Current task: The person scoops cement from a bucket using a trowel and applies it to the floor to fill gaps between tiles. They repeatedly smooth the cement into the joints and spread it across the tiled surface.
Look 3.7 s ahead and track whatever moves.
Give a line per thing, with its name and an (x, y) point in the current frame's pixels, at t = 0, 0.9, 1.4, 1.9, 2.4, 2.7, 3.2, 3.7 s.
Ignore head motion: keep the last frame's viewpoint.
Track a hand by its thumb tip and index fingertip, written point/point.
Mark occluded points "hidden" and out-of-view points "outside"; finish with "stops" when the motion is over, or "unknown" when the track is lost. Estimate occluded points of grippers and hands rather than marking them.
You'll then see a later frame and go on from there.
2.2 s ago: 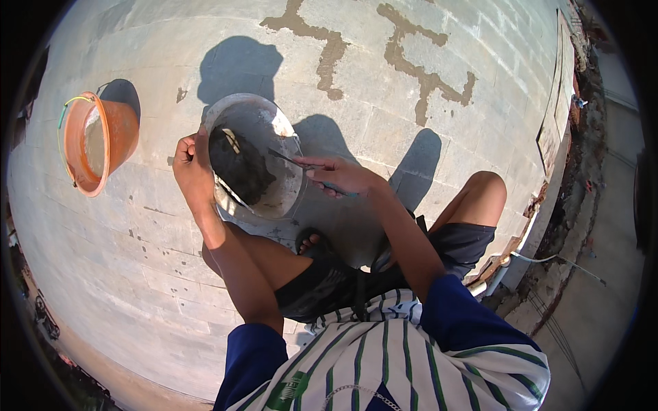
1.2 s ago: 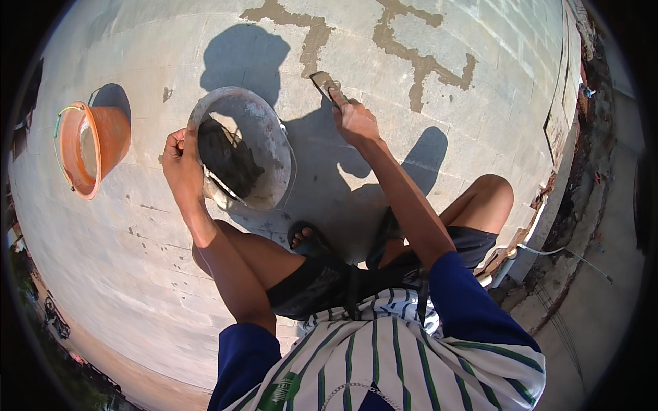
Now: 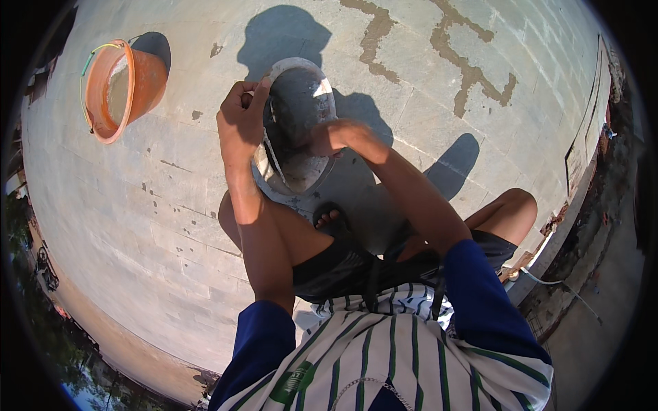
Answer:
small trowel with blue-green handle: (306, 148) (396, 96) (401, 89) (318, 131) (317, 146) (389, 129) (420, 104) (413, 95)
left hand: (266, 82)/(262, 94) (258, 84)/(256, 98) (259, 82)/(258, 97) (270, 81)/(265, 95) (276, 80)/(270, 93) (257, 78)/(255, 93) stops
right hand: (314, 151)/(304, 146) (390, 112)/(398, 96) (407, 107)/(404, 90) (323, 137)/(310, 122) (318, 156)/(307, 151) (391, 134)/(381, 120) (428, 124)/(420, 104) (425, 107)/(410, 89)

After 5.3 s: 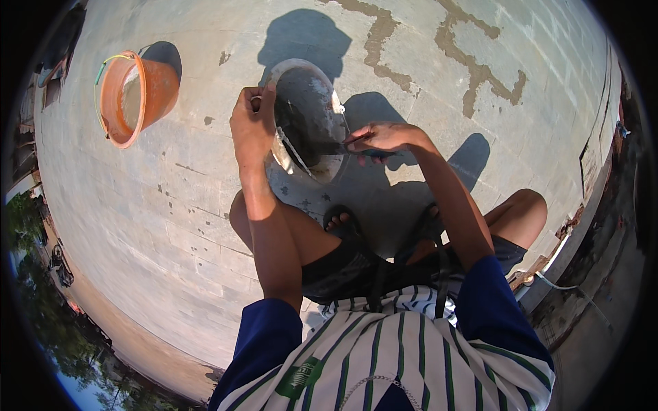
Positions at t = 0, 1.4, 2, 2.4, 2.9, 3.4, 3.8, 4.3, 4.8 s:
small trowel with blue-green handle: (347, 147) (362, 139) (320, 134) (328, 157) (419, 99) (430, 93) (427, 95) (422, 106) (408, 127)
left hand: (272, 87)/(269, 98) (267, 90)/(266, 102) (274, 87)/(272, 104) (267, 93)/(268, 102) (259, 91)/(262, 102) (263, 88)/(266, 101) stops
right hand: (352, 147)/(347, 148) (356, 126)/(346, 134) (315, 137)/(311, 134) (318, 149)/(309, 152) (423, 111)/(419, 108) (441, 109)/(438, 95) (438, 111)/(425, 94) (422, 126)/(427, 109) (406, 143)/(416, 126)

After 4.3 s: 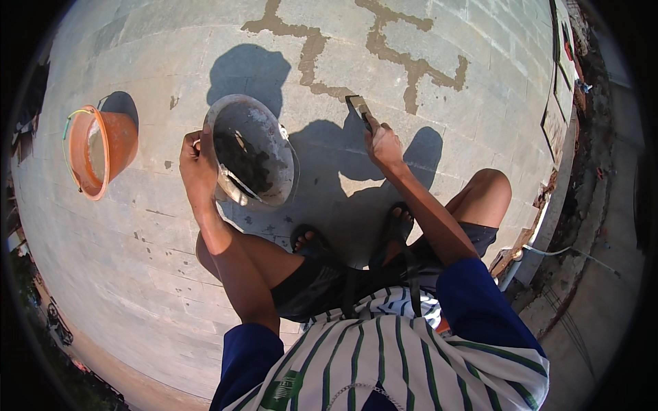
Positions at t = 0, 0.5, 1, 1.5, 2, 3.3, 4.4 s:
small trowel with blue-green handle: (365, 114) (355, 137) (355, 129) (359, 134) (366, 120) (351, 144) (280, 180)
left hand: (207, 128)/(211, 139) (207, 126)/(214, 136) (208, 124)/(211, 134) (208, 123)/(210, 132) (210, 119)/(211, 129) (212, 116)/(213, 126) (215, 126)/(219, 136)
right hand: (367, 133)/(370, 116) (355, 153)/(363, 134) (354, 145)/(360, 130) (362, 159)/(367, 135) (364, 133)/(371, 117) (350, 166)/(358, 146) (281, 179)/(264, 174)

